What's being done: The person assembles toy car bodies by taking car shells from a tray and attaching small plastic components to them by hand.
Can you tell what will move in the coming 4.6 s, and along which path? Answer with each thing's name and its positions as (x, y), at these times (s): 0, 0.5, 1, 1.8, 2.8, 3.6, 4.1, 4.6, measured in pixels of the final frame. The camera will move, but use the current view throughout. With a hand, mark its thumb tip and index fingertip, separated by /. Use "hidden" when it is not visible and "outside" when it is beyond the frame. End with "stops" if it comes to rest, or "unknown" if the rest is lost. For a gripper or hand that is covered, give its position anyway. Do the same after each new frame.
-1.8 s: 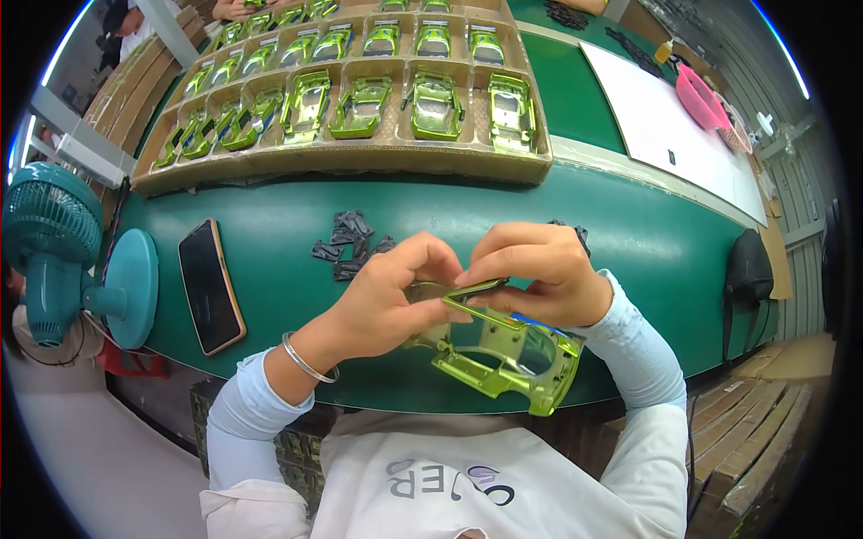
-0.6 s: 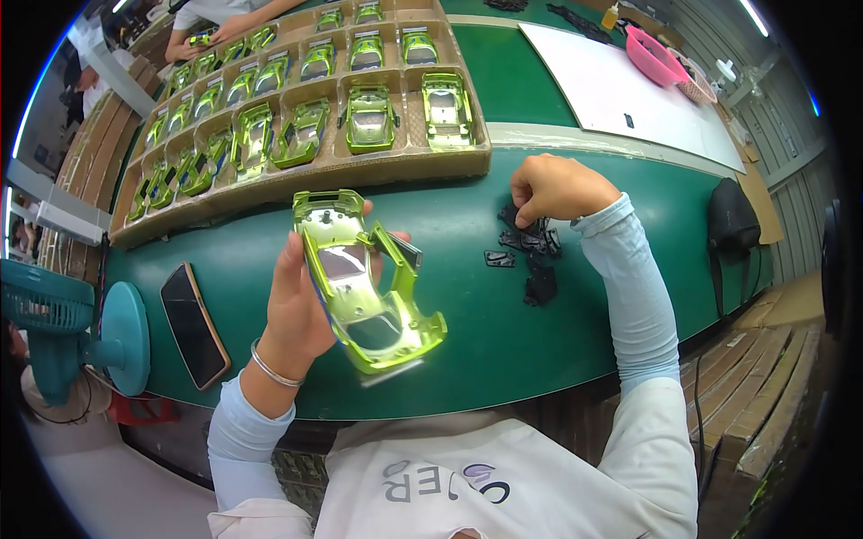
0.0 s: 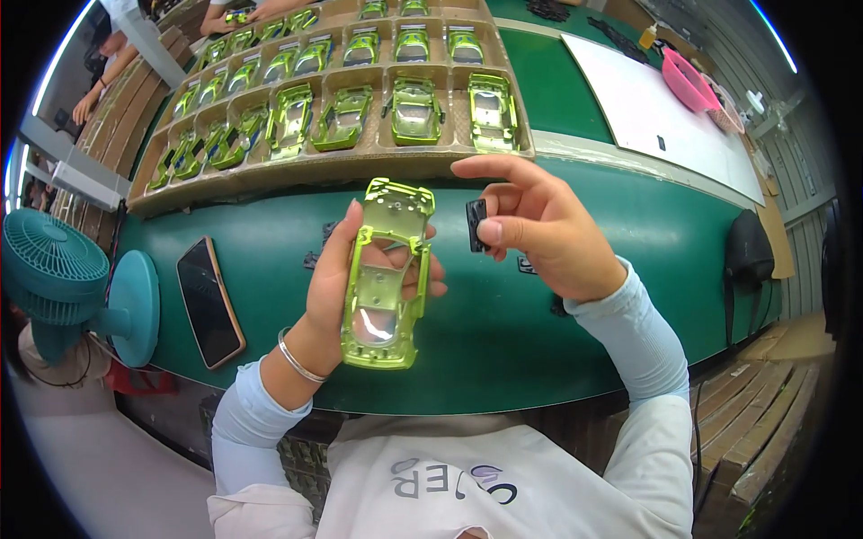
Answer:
green toy car shell: (387, 274) (403, 265) (423, 250) (427, 263) (466, 284) (456, 341) (454, 359) (459, 366)
small black plastic door panel: (477, 225) (451, 245) (459, 251) (439, 285) hidden (441, 283) (443, 286) (438, 304)
left hand: (346, 201)/(428, 221) (347, 203)/(418, 214) (436, 308)/(399, 202) (438, 318)/(416, 218) (439, 296)/(438, 263) (425, 296)/(425, 276) (429, 295)/(441, 270) (432, 307)/(439, 290)
right hand: (484, 224)/(462, 202) (473, 238)/(468, 226) (497, 247)/(486, 237) (486, 287)/(463, 279) (459, 277)/(447, 244) (432, 348)/(427, 254) (453, 299)/(443, 274) (450, 311)/(454, 295)

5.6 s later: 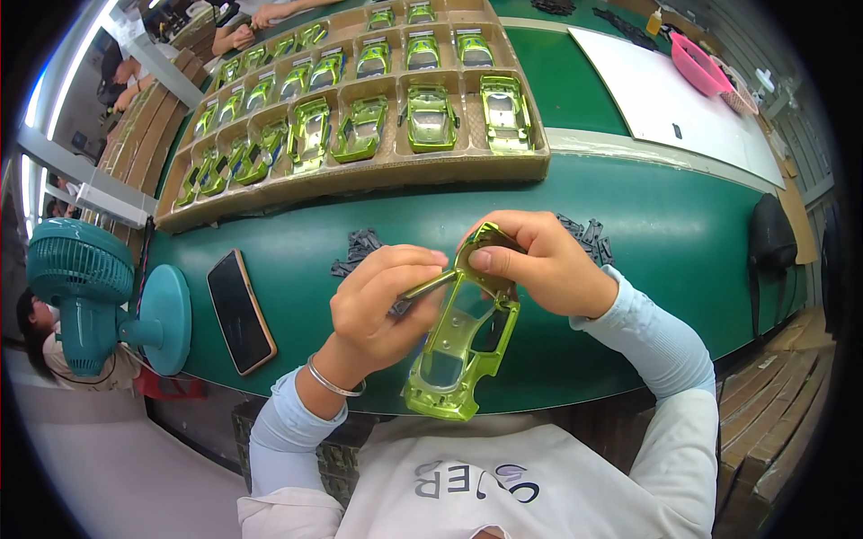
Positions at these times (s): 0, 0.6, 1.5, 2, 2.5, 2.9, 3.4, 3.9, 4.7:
green toy car shell: (465, 326) (463, 346) (500, 353) (462, 285) (470, 269) (468, 268) (461, 270) (450, 264) (313, 103)
small black plastic door panel: (421, 292) (426, 295) (480, 269) (490, 231) hidden hidden hidden hidden hidden
left hand: (436, 284)/(434, 269) (441, 294)/(442, 274) (458, 298)/(444, 239) (415, 262)/(424, 232) (429, 285)/(449, 251) (439, 295)/(460, 260) (428, 291)/(458, 262) (440, 276)/(434, 233) (307, 149)/(271, 112)
right hand: (472, 260)/(467, 261) (487, 276)/(466, 237) (486, 278)/(485, 258) (499, 241)/(482, 216) (501, 232)/(497, 214) (502, 229)/(498, 211) (496, 238)/(494, 219) (456, 318)/(458, 220) (513, 245)/(500, 189)

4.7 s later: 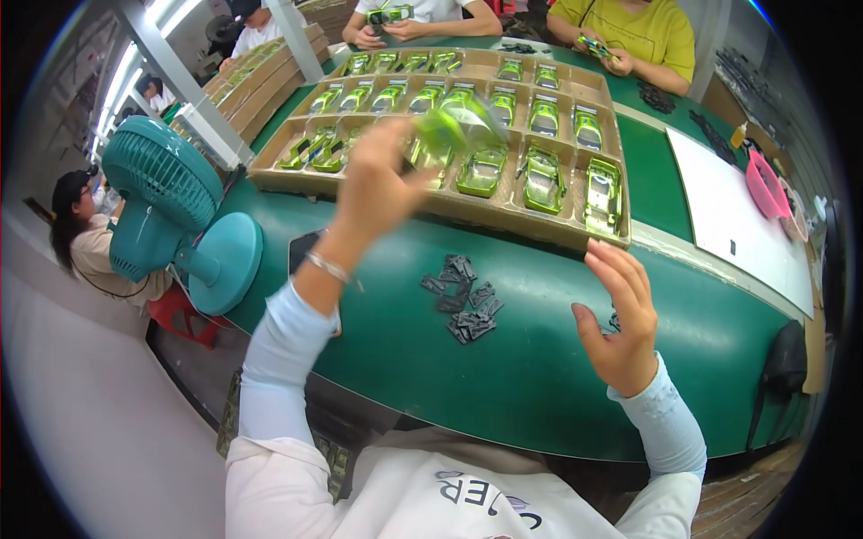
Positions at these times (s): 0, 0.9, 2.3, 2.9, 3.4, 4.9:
green toy car shell: (452, 131) (293, 133) hidden hidden (286, 145) (286, 145)
green toy car shell: (326, 98) (326, 98) (330, 92) (303, 21) (423, 159) (515, 299)
left hand: (435, 169)/(416, 124) (300, 116)/(283, 140) (322, 104)/(310, 99) (318, 33)/(283, 30) (410, 133)/(443, 138) (502, 248)/(551, 302)
right hand: (584, 307)/(592, 259) (553, 329)/(549, 304) (570, 327)/(568, 301) (560, 337)/(556, 313) (489, 292)/(492, 275) (576, 279)/(573, 259)

